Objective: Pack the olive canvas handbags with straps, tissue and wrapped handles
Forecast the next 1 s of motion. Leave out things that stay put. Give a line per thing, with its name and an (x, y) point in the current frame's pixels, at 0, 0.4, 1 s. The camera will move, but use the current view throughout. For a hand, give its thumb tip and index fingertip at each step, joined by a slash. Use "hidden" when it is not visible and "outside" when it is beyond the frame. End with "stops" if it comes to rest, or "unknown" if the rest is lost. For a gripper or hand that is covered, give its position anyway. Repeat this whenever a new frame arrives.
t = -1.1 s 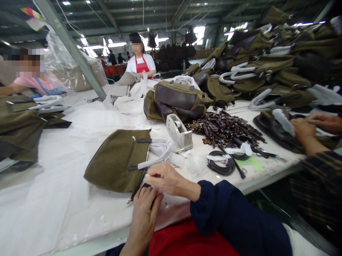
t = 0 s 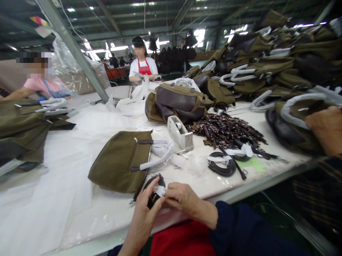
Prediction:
left hand: (161, 197)/(158, 179) (150, 191)/(152, 181) (139, 152)/(141, 160)
right hand: (163, 201)/(167, 203) (175, 199)/(175, 192) (177, 190)/(170, 181)

